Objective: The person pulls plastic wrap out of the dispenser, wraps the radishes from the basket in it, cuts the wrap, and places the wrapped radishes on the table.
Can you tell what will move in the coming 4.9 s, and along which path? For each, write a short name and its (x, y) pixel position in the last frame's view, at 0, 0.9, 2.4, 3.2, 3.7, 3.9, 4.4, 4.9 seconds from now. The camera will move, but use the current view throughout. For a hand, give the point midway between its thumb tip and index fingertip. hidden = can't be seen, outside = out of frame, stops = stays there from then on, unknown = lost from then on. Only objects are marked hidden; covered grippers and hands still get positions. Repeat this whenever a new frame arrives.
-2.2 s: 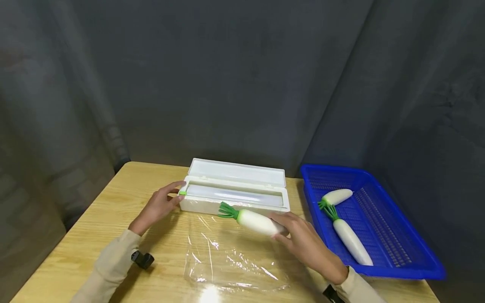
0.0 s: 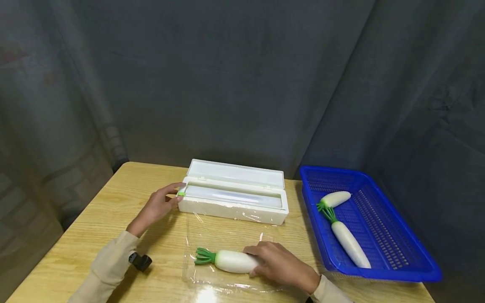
left hand: (183, 193) (183, 193) (214, 252) (213, 289) (213, 270) (214, 260) (216, 248) (216, 243)
right hand: (248, 268) (248, 266) (257, 291) (257, 283) (257, 274) (256, 267) (257, 256) (248, 261)

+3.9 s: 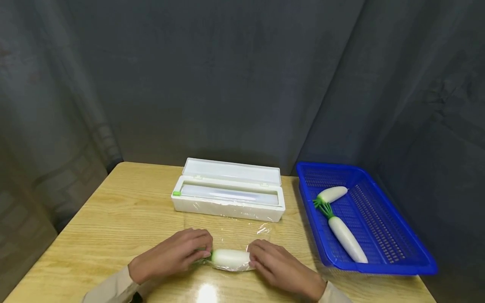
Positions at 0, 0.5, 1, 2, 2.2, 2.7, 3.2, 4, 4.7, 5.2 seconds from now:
white radish with green leaves: (229, 259) (230, 255) (229, 252) (231, 242) (232, 241) (233, 237) (232, 235) stops
clear plastic wrap sheet: (229, 243) (229, 241) (230, 239) (230, 232) (231, 231) stops
left hand: (210, 259) (212, 247) (213, 242) (228, 244) (227, 241) (222, 237) stops
right hand: (253, 265) (254, 254) (245, 260) (247, 244) (250, 244) (256, 244) (255, 244) (246, 242) (243, 240) (241, 236)

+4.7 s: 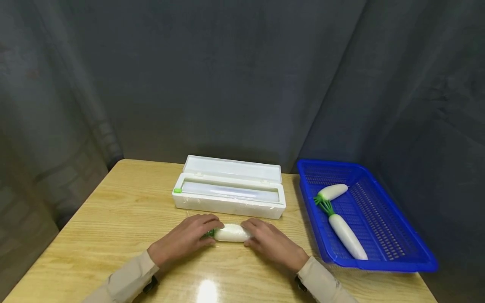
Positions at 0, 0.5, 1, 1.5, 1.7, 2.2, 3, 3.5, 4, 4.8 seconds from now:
left hand: (221, 238) (222, 235) (218, 225) (195, 194) (187, 190) (184, 192) stops
right hand: (244, 237) (242, 233) (233, 231) (231, 234) (230, 234) (230, 234) (217, 223) (208, 207) (198, 197) (175, 192)

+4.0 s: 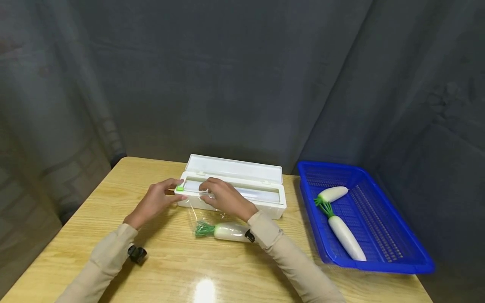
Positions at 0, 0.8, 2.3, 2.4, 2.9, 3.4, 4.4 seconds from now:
green sliding cutter tab: (180, 189) (180, 189) (182, 189) (183, 189) (196, 190) (198, 191) (212, 192)
right hand: (200, 196) (178, 190) (182, 191) (183, 190) (199, 195) (201, 195) (216, 198)

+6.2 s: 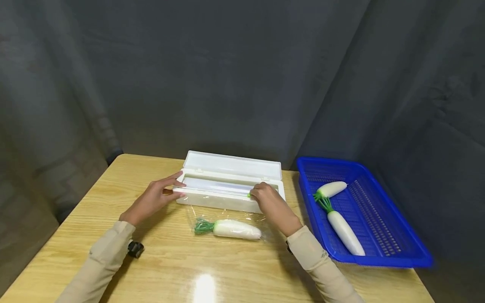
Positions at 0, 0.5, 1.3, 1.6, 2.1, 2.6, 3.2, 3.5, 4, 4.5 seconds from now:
green sliding cutter tab: (250, 195) (257, 196) (273, 197) (276, 198) (277, 197) hidden hidden hidden hidden hidden
right hand: (255, 201) (261, 202) (279, 202) (280, 202) (280, 203) (271, 204) (273, 204) (275, 205) (250, 200) (254, 206)

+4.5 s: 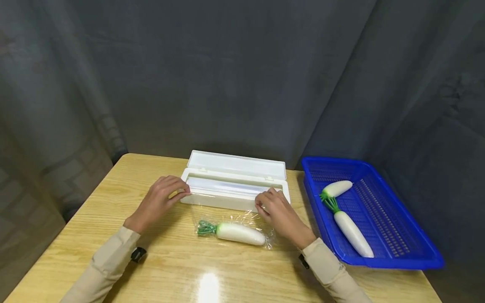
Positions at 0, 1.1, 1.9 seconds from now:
right hand: (259, 208) (273, 208) unknown

